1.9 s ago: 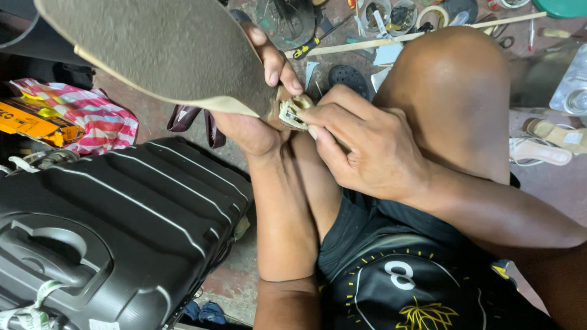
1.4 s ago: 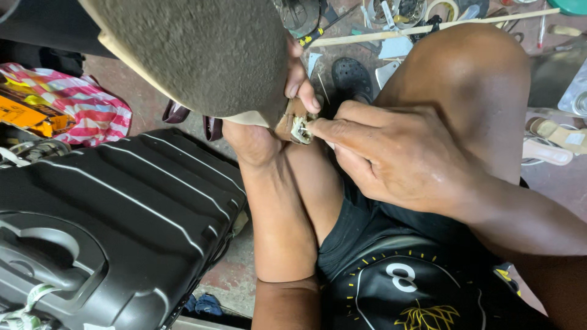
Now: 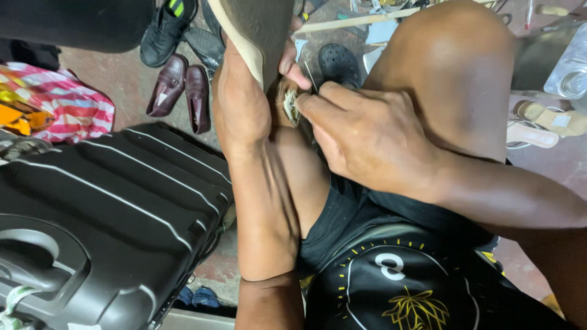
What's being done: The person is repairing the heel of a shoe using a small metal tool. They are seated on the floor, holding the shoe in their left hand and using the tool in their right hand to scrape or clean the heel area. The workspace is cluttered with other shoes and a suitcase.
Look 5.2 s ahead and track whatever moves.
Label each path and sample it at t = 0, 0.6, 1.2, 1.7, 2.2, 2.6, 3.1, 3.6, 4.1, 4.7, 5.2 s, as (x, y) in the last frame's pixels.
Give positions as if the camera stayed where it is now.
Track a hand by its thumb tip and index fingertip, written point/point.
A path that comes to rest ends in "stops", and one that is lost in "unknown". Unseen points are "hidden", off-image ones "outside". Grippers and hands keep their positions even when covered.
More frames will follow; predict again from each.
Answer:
cream heeled sandal: (264, 41) (174, 62) (168, 64) (188, 49) (195, 48) (210, 47) (208, 48) (206, 46) (209, 46) (291, 43) (321, 56)
awl with wooden handle: hidden hidden (341, 122) (340, 126) (338, 126) (342, 129) (335, 126) (353, 123) (343, 130) hidden hidden
left hand: (224, 24)/(284, 21) (174, 65)/(242, 30) (182, 88)/(255, 44) (183, 63)/(261, 46) (187, 61)/(256, 38) (193, 50)/(265, 34) (192, 43)/(264, 42) (182, 50)/(265, 43) (180, 53)/(266, 38) (262, 59)/(283, 37) (303, 57)/(303, 63)
right hand: (312, 121)/(300, 105) (312, 125)/(301, 105) (315, 126)/(315, 119) (312, 129)/(323, 119) (311, 123)/(315, 116) (312, 118)/(324, 116) (310, 132)/(322, 123) (330, 120)/(312, 107) (318, 121)/(300, 106) (321, 118)/(316, 117) (338, 126)/(323, 118)

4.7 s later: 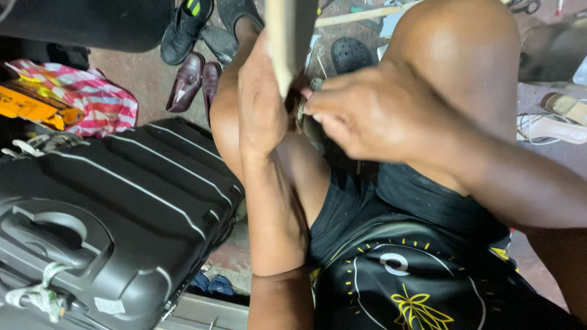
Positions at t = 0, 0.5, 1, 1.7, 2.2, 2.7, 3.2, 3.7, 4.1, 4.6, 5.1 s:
cream heeled sandal: (292, 41) (322, 53) (181, 64) (189, 57) (256, 47) (269, 49) (261, 65) (298, 64) (304, 63) (295, 65) (198, 75)
awl with wooden handle: hidden hidden (355, 137) (344, 141) (348, 135) (341, 121) (335, 107) (323, 108) (320, 102) (339, 101) (316, 98)
left hand: (263, 58)/(285, 36) (304, 55)/(305, 61) (169, 62)/(240, 53) (193, 58)/(271, 51) (254, 53)/(293, 45) (242, 43)/(275, 40) (229, 55)/(267, 53) (277, 44)/(296, 52) (279, 43)/(299, 53) (269, 52)/(287, 47) (179, 74)/(244, 56)
right hand: (322, 114)/(317, 113) (339, 122)/(325, 114) (339, 140)/(317, 124) (324, 142)/(303, 120) (328, 126)/(312, 107) (321, 121)/(301, 99) (314, 113)/(295, 102) (327, 110)/(310, 107) (329, 106)/(310, 105) (323, 109)/(308, 107) (335, 107)/(303, 86)

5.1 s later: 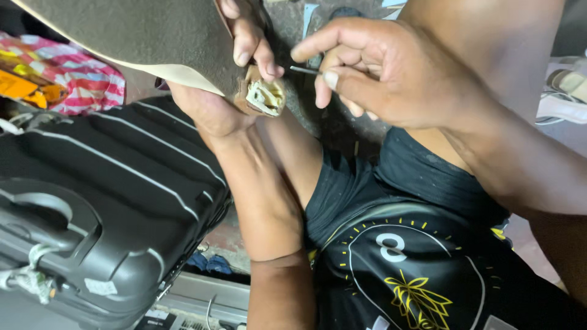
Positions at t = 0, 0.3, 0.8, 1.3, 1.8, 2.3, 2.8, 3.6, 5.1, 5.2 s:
cream heeled sandal: (183, 41) (188, 41) (227, 42) (283, 35) (290, 42) (301, 43) (327, 42) (163, 20) (279, 25) (278, 21)
awl with wooden handle: (316, 72) (335, 107) (326, 103) (332, 87) (321, 88) (338, 82) (339, 78) (344, 110) hidden hidden
left hand: (162, 39)/(236, 21) (157, 51)/(248, 27) (225, 38)/(264, 23) (252, 26)/(258, 3) (264, 22)/(275, 22) (265, 27)/(256, 12) (293, 41)/(250, 18) (166, 26)/(251, 18) (246, 30)/outside (246, 30)/outside
right hand: (337, 83)/(301, 58) (308, 109)/(290, 95) (311, 108)/(288, 105) (310, 91)/(292, 78) (310, 89)/(296, 86) (312, 84)/(294, 79) (312, 76)/(296, 56) (323, 113)/(295, 93) (327, 88)/(309, 70) (330, 86)/(312, 67)

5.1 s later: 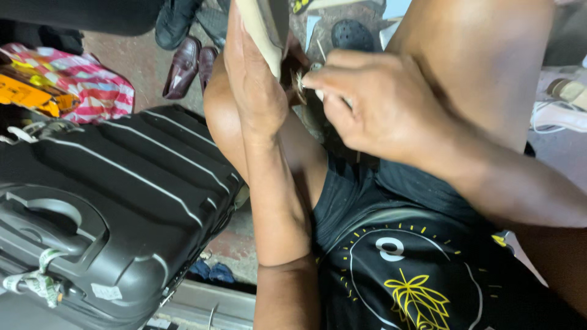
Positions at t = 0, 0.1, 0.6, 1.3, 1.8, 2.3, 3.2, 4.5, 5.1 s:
cream heeled sandal: (273, 32) (272, 28) (280, 34) (269, 19) (69, 165) (254, 120) (301, 109) (321, 118) (292, 129)
awl with wooden handle: hidden hidden (349, 92) (353, 98) (474, 61) (352, 180) hidden (369, 154) (341, 187)
left hand: (241, 38)/outside (241, 38)/outside (248, 28)/(285, 16) (291, 22)/(285, 17) (52, 157)/(89, 120) (220, 152)/(305, 123) (303, 140)/(331, 110) (300, 109)/(339, 113) (256, 134)/(315, 120)
right hand: (321, 92)/(303, 76) (324, 91)/(306, 72) (331, 101)/(321, 86) (346, 103)/(319, 79) (410, 137)/(393, 105) (366, 182)/(351, 170) (354, 192)/(341, 175) (365, 174)/(354, 177) (348, 191)/(328, 180)

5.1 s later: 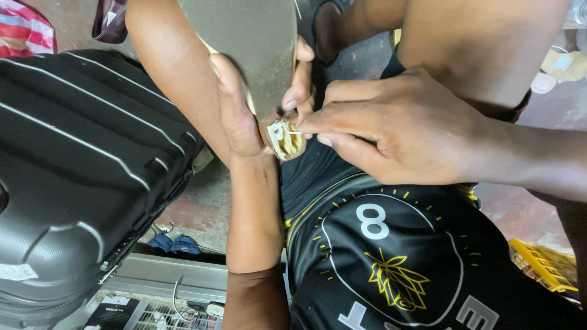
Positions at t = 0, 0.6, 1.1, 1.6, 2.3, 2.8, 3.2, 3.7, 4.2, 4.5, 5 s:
cream heeled sandal: (259, 55) (284, 40) (296, 29) (248, 32) (255, 30) (282, 32) (308, 43) (334, 49) (253, 48) (249, 44) (255, 41)
awl with wooden handle: (321, 134) hidden hidden (441, 96) hidden hidden (359, 129) (378, 119) (408, 132) (372, 158) hidden
left hand: (207, 58)/(289, 46) (254, 54)/(317, 50) (316, 44)/(329, 46) (204, 49)/(301, 45) (223, 81)/(312, 53) (293, 64)/(323, 38) (323, 64)/(339, 57) (351, 77)/(360, 64) (218, 87)/(307, 63) (215, 81)/(307, 59) (241, 83)/(306, 54)
right hand: (330, 139)/(305, 126) (337, 138)/(329, 123) (368, 123)/(348, 107) (419, 117)/(410, 91) (347, 140)/(321, 117) (336, 142)/(332, 121) (345, 130)/(350, 121) (355, 133)/(341, 129) (386, 143)/(367, 120) (339, 149)/(315, 132) (327, 142)/(313, 123)

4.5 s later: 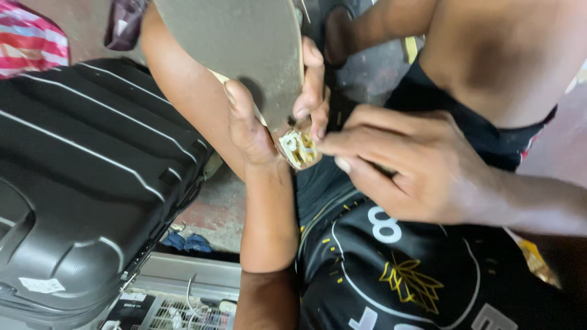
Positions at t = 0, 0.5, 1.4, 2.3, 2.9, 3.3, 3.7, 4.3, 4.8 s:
cream heeled sandal: (257, 60) (262, 55) (256, 48) (341, 61) (303, 54) (196, 67) (215, 72) (317, 75) (372, 85)
awl with wooden handle: (381, 169) hidden hidden (371, 125) (356, 116) (363, 139) (366, 143) (367, 125) hidden
left hand: (224, 99)/(314, 70) (249, 99)/(313, 64) (295, 70)/(291, 41) (367, 90)/(300, 38) (308, 119)/(261, 37) (167, 126)/(268, 53) (175, 135)/(269, 49) (318, 134)/(287, 48) (375, 142)/(324, 56)
right hand: (347, 160)/(324, 144) (335, 153)/(321, 134) (347, 130)/(324, 101) (351, 124)/(354, 117) (340, 109)/(327, 95) (336, 136)/(313, 116) (338, 139)/(316, 130) (341, 125)/(332, 113) (357, 127)/(343, 102)

